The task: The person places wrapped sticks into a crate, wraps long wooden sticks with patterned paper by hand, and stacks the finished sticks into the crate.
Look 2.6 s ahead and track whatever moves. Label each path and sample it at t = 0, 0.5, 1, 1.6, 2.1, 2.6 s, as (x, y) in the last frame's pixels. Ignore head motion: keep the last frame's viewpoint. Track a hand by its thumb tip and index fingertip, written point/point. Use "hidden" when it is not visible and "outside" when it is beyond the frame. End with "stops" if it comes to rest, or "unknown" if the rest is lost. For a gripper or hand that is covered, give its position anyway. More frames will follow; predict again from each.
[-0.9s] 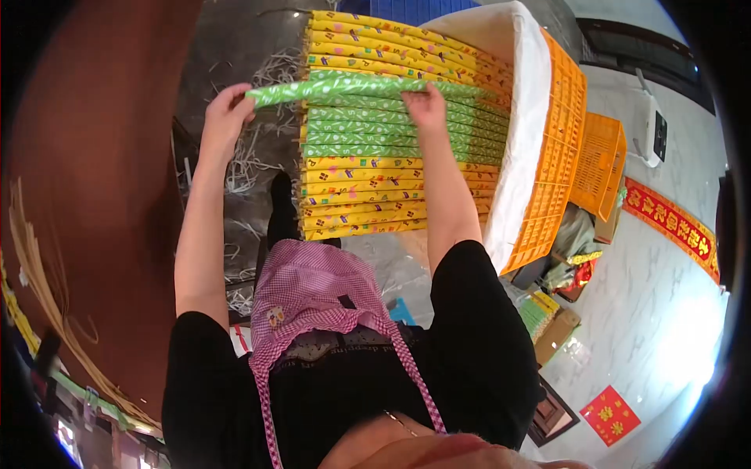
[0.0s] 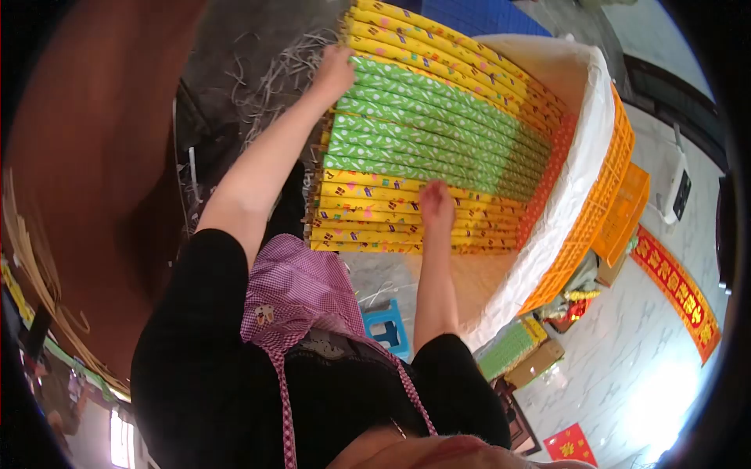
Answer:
left hand: (350, 61)/(351, 50) (307, 90)/(309, 75) (245, 304)/(245, 300) (298, 373)/(298, 371) (304, 395)/(303, 393) (351, 394)/(351, 393)
right hand: (443, 185)/(440, 182) (382, 262)/(378, 257) unknown

